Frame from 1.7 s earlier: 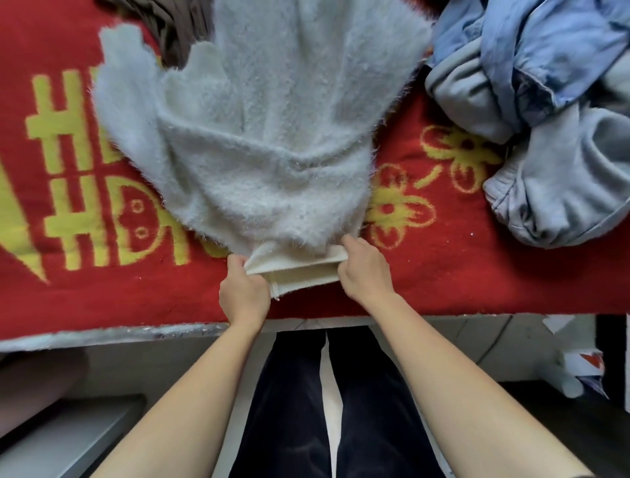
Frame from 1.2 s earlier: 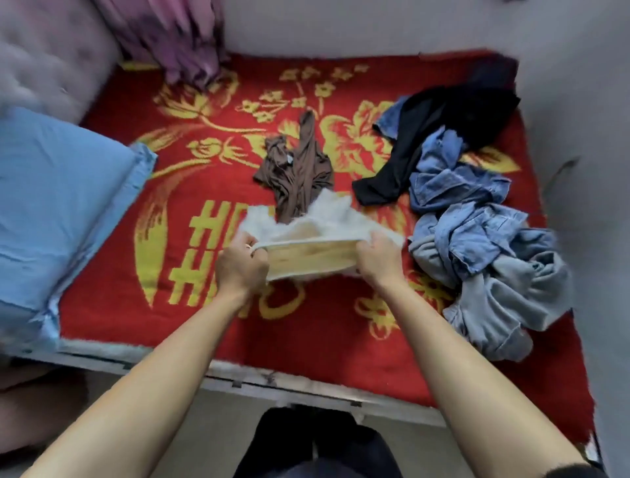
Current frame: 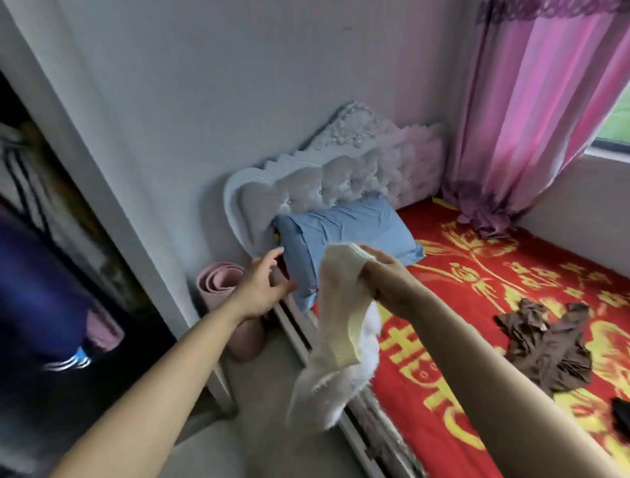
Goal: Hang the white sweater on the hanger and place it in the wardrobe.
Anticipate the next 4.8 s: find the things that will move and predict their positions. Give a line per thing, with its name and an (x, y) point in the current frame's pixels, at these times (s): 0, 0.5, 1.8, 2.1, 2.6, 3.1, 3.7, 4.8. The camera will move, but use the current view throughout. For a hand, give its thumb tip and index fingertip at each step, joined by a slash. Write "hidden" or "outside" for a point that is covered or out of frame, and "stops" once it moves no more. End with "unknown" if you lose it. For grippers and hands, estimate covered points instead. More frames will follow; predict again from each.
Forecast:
white fuzzy sweater: (340, 340) (265, 413) outside outside outside outside outside outside
left hand: (296, 280)/(283, 252) (195, 316)/(177, 333) outside outside outside outside outside outside
right hand: (351, 263)/(337, 257) (260, 308)/(258, 307) outside outside outside outside outside outside

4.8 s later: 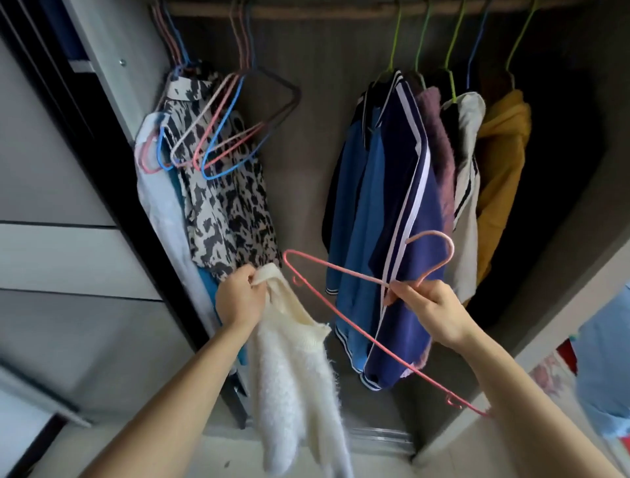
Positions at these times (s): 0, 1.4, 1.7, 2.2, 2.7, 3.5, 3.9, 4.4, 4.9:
white fuzzy sweater: (293, 375) (291, 355) (294, 352) (300, 349) (289, 350) (294, 331) (307, 329) (314, 285) (314, 302)
pink hanger: (384, 315) (345, 322) (340, 310) (365, 293) (370, 302) (341, 301) (347, 294) (395, 267) (405, 254)
left hand: (258, 281)/(258, 287) (269, 248)/(265, 252) (281, 253)/(283, 255) (281, 263)/(273, 275) (255, 256)/(260, 270) (290, 250)/(284, 245) (315, 271)/(312, 250) (288, 209)/(293, 199) (277, 234)/(281, 228)
right hand: (393, 280)/(383, 301) (327, 284)/(327, 312) (331, 277)/(334, 305) (360, 241)/(354, 267) (369, 254)/(361, 280) (330, 249)/(322, 268) (343, 258)/(331, 271) (386, 235)/(402, 255) (400, 205)/(399, 233)

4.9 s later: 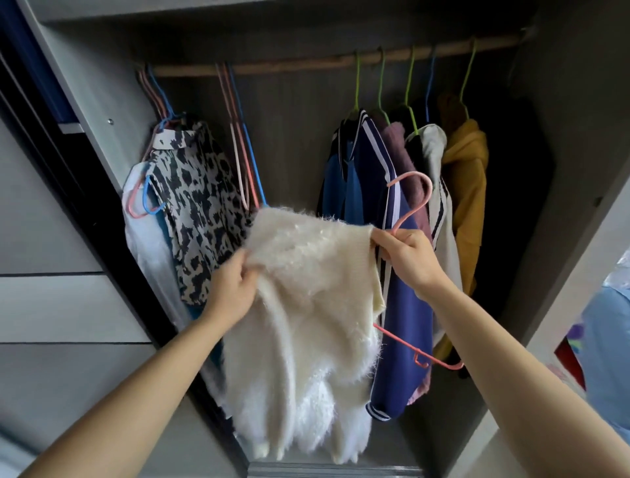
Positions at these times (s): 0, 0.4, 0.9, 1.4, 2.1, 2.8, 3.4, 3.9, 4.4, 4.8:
white fuzzy sweater: (300, 330) (276, 318) (261, 316) (246, 314) (268, 320) (306, 343) (295, 334) (274, 326) (265, 338) (278, 342)
pink hanger: (386, 276) (384, 268) (390, 267) (355, 293) (347, 264) (360, 270) (340, 250) (319, 224) (269, 222) (253, 231)
left hand: (261, 266)/(265, 259) (230, 226)/(241, 213) (230, 198)/(231, 187) (230, 169)/(235, 158) (253, 199)/(260, 198) (282, 255)/(297, 241) (290, 239)/(289, 245) (268, 212)/(246, 228) (218, 218)/(200, 238) (203, 231)/(188, 253)
right hand: (374, 229)/(376, 256) (373, 223)/(366, 245) (378, 226)/(380, 253) (340, 249)/(348, 278) (323, 226)/(332, 261) (346, 231)/(346, 265) (346, 239)/(356, 228) (327, 307)/(322, 283) (352, 312)/(359, 304) (375, 272)/(392, 239)

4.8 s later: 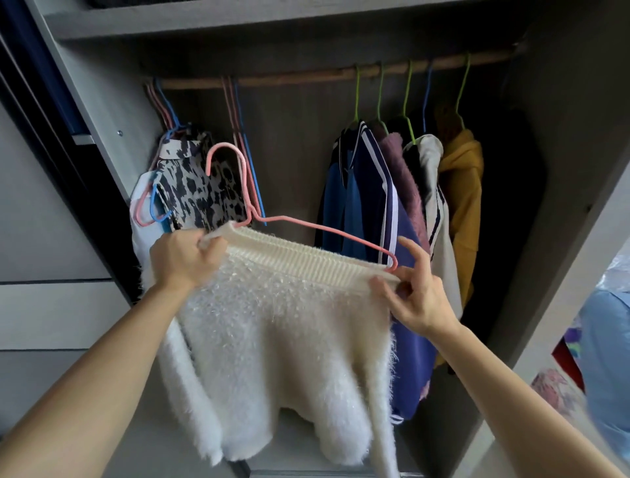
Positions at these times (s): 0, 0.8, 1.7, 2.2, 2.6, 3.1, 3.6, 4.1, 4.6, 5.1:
white fuzzy sweater: (285, 345) (286, 350) (329, 363) (329, 366) (341, 358) (329, 370) (290, 364) (285, 356) (351, 330) (346, 236)
pink hanger: (261, 237) (258, 251) (330, 260) (336, 269) (344, 258) (326, 258) (265, 263) (261, 249) (311, 197) (323, 111)
left hand: (213, 237)/(198, 258) (220, 242)/(201, 261) (287, 280)/(289, 276) (257, 264)/(266, 269) (255, 317)/(261, 293) (230, 305)/(238, 289) (217, 296)/(227, 274) (246, 259)/(248, 249) (318, 210)/(326, 203) (320, 124)/(320, 133)
right hand: (378, 277)/(394, 245) (364, 292)/(371, 296) (332, 258)/(337, 264) (334, 265)/(352, 281) (340, 247)/(362, 266) (328, 247)/(347, 266) (274, 251)/(287, 273) (318, 256)/(322, 263) (341, 202)/(353, 228) (342, 116)/(345, 127)

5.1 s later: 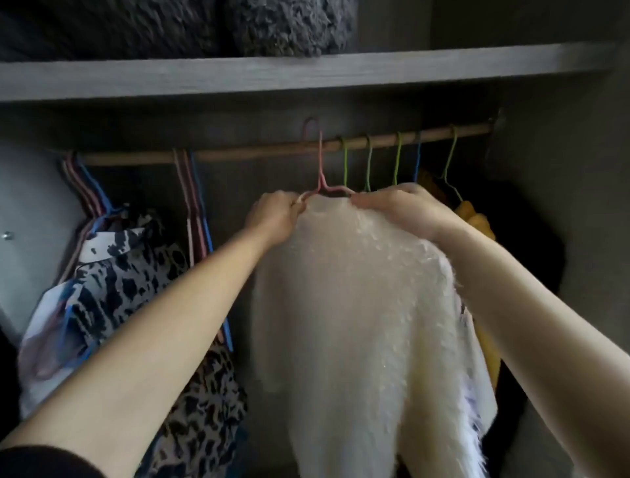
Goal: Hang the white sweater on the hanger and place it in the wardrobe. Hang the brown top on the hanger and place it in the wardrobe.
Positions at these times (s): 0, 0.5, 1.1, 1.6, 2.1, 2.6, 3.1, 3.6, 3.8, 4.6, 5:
white fuzzy sweater: (359, 335) (324, 321) (314, 410) stops
pink hanger: (322, 189) (311, 199) (316, 178) stops
left hand: (305, 198)/(302, 208) (290, 204)/(299, 197) (326, 236)/(326, 210) outside unknown
right hand: (351, 197)/(352, 208) (336, 221)/(340, 228) (450, 320)/(463, 297) unknown

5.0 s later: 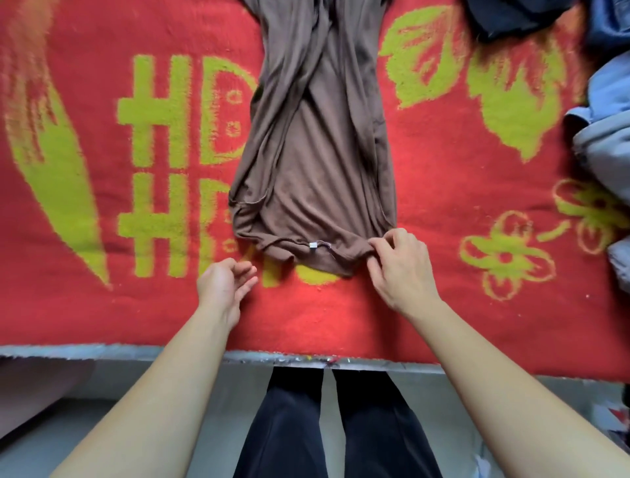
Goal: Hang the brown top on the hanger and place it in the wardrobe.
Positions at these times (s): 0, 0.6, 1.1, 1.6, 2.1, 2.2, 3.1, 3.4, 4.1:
brown top: (315, 123) (319, 141) (316, 134) (330, 128) (354, 153) (356, 239) outside outside hidden
left hand: (239, 272)/(241, 264) (284, 259)/(282, 261) (287, 237)/(270, 222) (252, 258)/(243, 257) unknown
right hand: (374, 258)/(377, 244) (348, 273)/(375, 267) (370, 257)/(362, 242) (409, 251)/(409, 237) unknown

